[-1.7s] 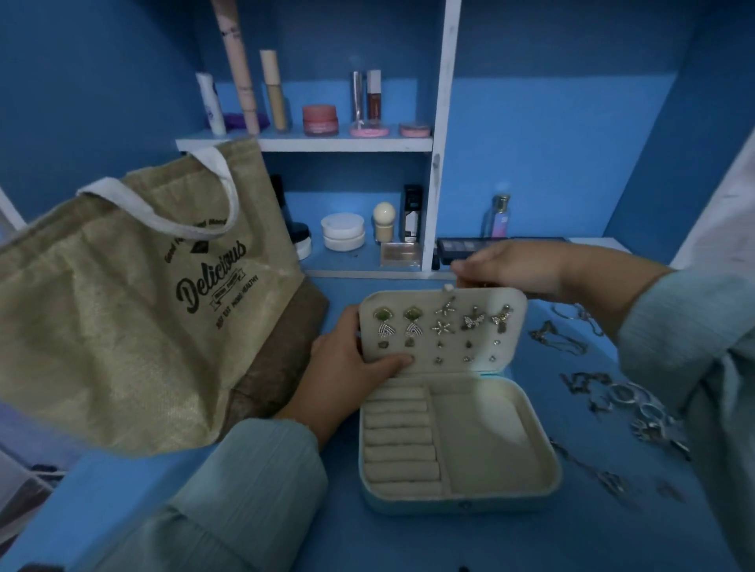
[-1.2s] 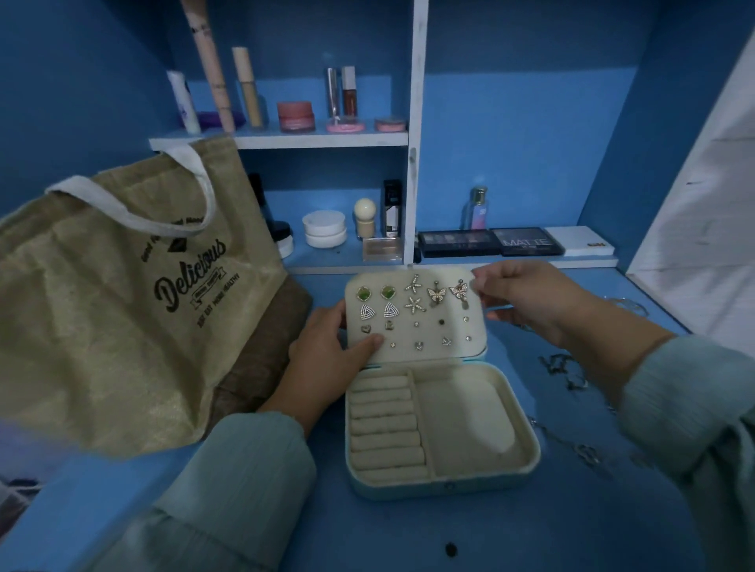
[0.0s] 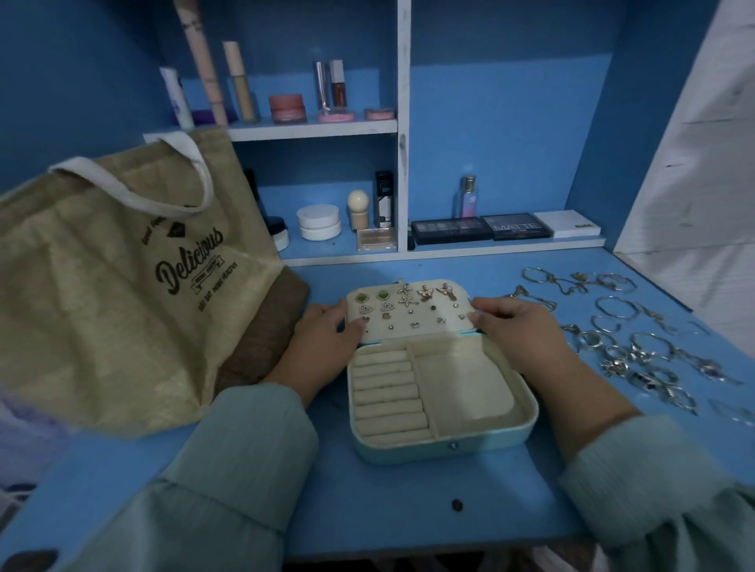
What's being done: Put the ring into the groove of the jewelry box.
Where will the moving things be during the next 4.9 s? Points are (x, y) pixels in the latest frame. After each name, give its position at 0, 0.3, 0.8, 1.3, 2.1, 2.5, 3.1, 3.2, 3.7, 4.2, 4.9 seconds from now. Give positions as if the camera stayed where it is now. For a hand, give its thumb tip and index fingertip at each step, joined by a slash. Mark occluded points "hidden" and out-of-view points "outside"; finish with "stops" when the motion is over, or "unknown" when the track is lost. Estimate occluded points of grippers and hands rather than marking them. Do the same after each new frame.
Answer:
cream earring panel of the jewelry box: (410, 311) (416, 309) (408, 294) stops
left hand: (361, 317)/(357, 307) (376, 311)/(371, 287) (549, 332)/(552, 323) (580, 351)/(580, 347) (574, 339)/(587, 343) (568, 336)/(574, 344) (579, 303)/(574, 308) (576, 307)/(574, 309) (571, 310)/(570, 314) (569, 312)/(568, 316) (553, 314)/(554, 319)
right hand: (475, 311)/(472, 299) (502, 307)/(492, 306) (610, 363)/(594, 348) (625, 369)/(606, 347) (630, 359)/(608, 339) (632, 350)/(612, 341) (657, 292)/(634, 288) (656, 289)/(628, 276) (623, 287)/(592, 271) (626, 287)/(611, 288) (624, 307)/(610, 303)

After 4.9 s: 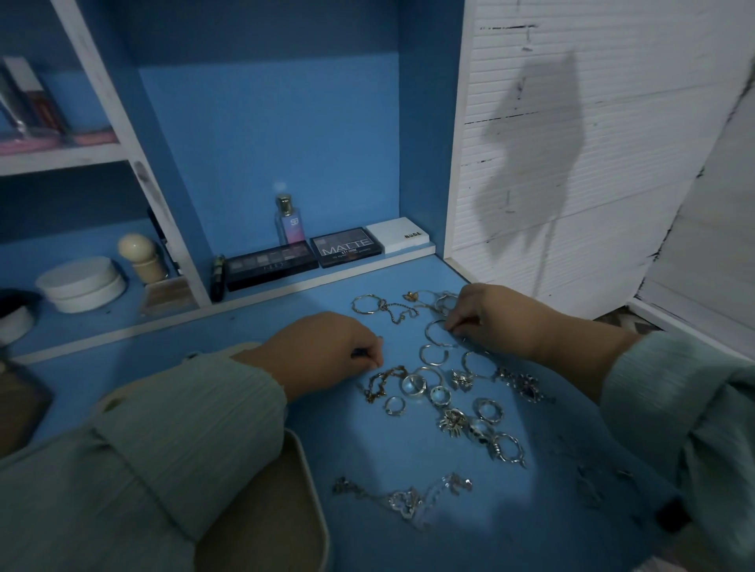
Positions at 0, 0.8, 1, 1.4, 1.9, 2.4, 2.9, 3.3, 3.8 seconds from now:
left hand: (377, 358)/(382, 362) (390, 358)/(396, 362) (390, 378)/(396, 381) (386, 402)/(390, 412) (382, 413)/(388, 419) (379, 425)/(390, 430) (358, 440)/(368, 441) (346, 438)/(357, 438) (306, 417)/(317, 410)
right hand: (451, 328)/(439, 325) (483, 393)/(465, 378) (486, 416)/(459, 394) (526, 417)/(511, 416) (560, 404)/(537, 412) (619, 428)/(589, 433) (547, 480)/(530, 464) (477, 444)/(449, 438) (417, 476)/(341, 461)

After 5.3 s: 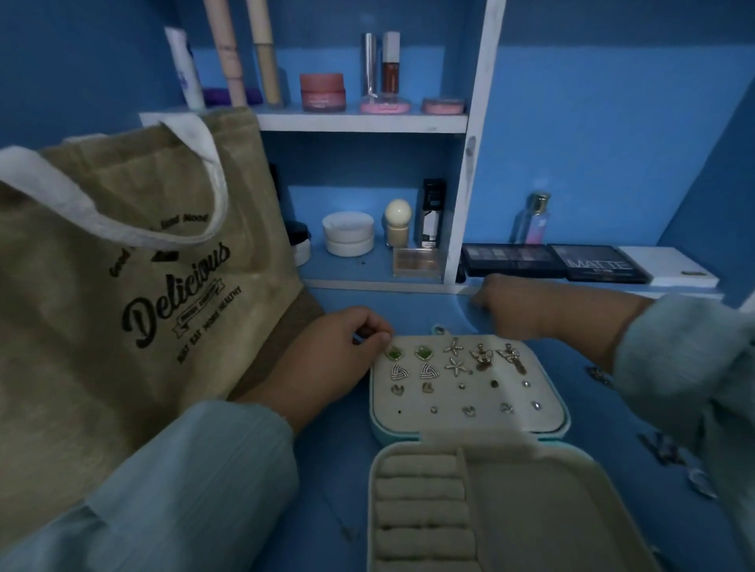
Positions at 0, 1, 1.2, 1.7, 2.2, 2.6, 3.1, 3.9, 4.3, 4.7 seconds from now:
cream earring panel of the jewelry box: (465, 384) (465, 384) (465, 384) (465, 384) (465, 384) (465, 384) (463, 386) (477, 380) stops
left hand: (390, 329)/(396, 336) (388, 331)/(389, 332) (388, 332)/(390, 331) (387, 332)/(390, 332) (388, 335)/(390, 337) (387, 338)/(392, 337) (395, 357)/(398, 355) (394, 399)/(405, 378) (396, 405)/(410, 390) (391, 398)/(408, 396)
right hand: (492, 314)/(486, 318) (358, 260)/(339, 249) (345, 263)/(337, 255) (349, 253)/(349, 256) (444, 318)/(440, 329) (442, 315)/(437, 325) (446, 312)/(438, 321) (477, 276)/(470, 285) stops

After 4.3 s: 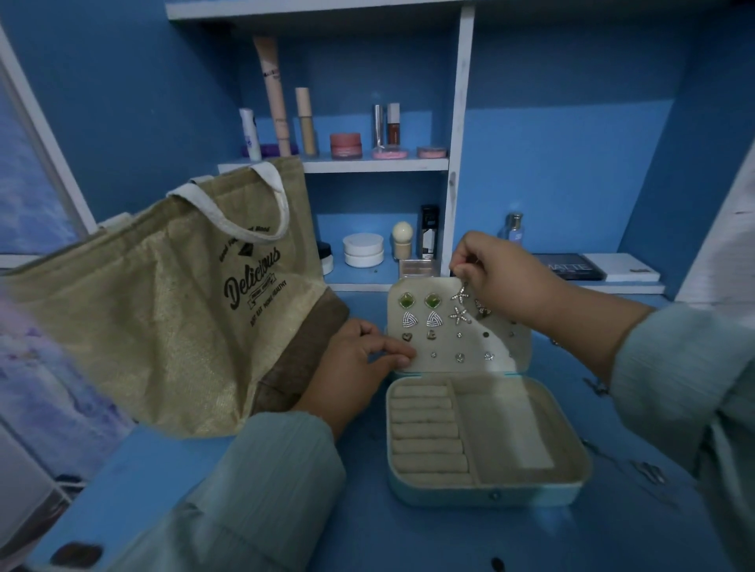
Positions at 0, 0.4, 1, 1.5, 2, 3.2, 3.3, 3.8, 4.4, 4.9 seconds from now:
cream earring panel of the jewelry box: (459, 328) (459, 327) (458, 328) (469, 344) (470, 369) (475, 377) (475, 377) (475, 377) (474, 355) (460, 324)
left hand: (404, 356)/(413, 342) (400, 353)/(412, 349) (405, 356)/(405, 351) (409, 364)/(409, 349) (406, 369)/(406, 363) (398, 378)/(398, 372) (398, 380)/(398, 372) (399, 378)/(397, 371) (408, 366)/(403, 356) (410, 353)/(401, 334)
right hand: (458, 262)/(453, 268) (457, 264)/(454, 268) (456, 263)/(453, 268) (456, 281)/(460, 288) (419, 339)/(418, 351) (407, 355)/(407, 360) (405, 358)/(404, 362) (407, 349)/(407, 359) (426, 309)/(428, 321) (503, 259)/(504, 295)

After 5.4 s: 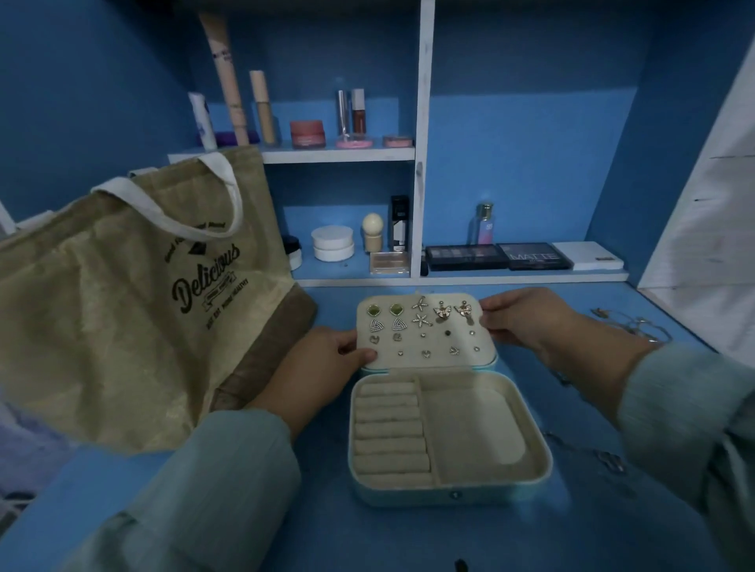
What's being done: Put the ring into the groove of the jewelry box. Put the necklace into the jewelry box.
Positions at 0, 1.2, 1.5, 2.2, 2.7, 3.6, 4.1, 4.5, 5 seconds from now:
cream earring panel of the jewelry box: (425, 333) (473, 351) stops
large silver hoop earring: hidden hidden (645, 334) (645, 334) (645, 334) (645, 334) (649, 336) (633, 318) (594, 277)
large silver hoop earring: hidden (642, 353) (642, 353) (642, 353) (642, 353) (683, 362) (686, 357) (695, 351) (609, 275)
left hand: (374, 346)/(381, 335) (536, 311)/(530, 306) (541, 303)/(554, 298) (546, 310)/(541, 312) (541, 296)/(540, 303) (650, 332)/(652, 334) (649, 324)/(647, 330) (638, 300)/(633, 302) (577, 262)/(580, 277)
right hand: (482, 322)/(475, 311) (638, 317)/(633, 321) (677, 332)/(659, 329) (684, 331)/(666, 329) (658, 357)/(639, 355) (715, 369)/(698, 369) (719, 364)/(701, 365) (717, 358)/(714, 359) (636, 281)/(642, 287)

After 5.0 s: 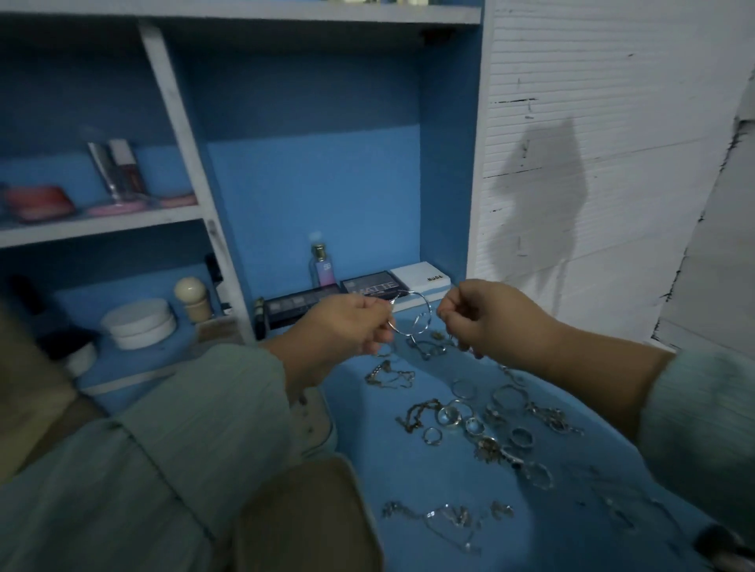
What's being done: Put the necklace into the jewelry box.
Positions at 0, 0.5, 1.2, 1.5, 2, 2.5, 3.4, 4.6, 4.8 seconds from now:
large silver hoop earring: (409, 314) (323, 426) outside outside outside stops
large silver hoop earring: (415, 314) (324, 432) outside outside outside stops
medium silver hoop earring: (388, 344) (388, 344) (388, 344) (388, 344) (388, 344) (392, 341) (400, 333) (312, 499) (313, 507)
medium silver hoop earring: (510, 399) (510, 399) (510, 399) (510, 399) (510, 399) (510, 399) hidden (312, 503) (319, 501)
left hand: (391, 302)/(394, 319) (308, 418)/(312, 436) (280, 562)/(268, 539) (278, 558)/(277, 531) (309, 502)/(297, 475) (394, 350)/(393, 357) (383, 318)/(386, 336) (286, 492)/(298, 486) (295, 502)/(291, 490)
right hand: (441, 313)/(444, 320) (330, 404)/(340, 418) (301, 551)/(312, 538) (300, 556)/(314, 530) (335, 508)/(337, 514) (521, 383)/(523, 387) (492, 348)/(492, 355) (309, 480)/(309, 492) (312, 472)/(311, 480)

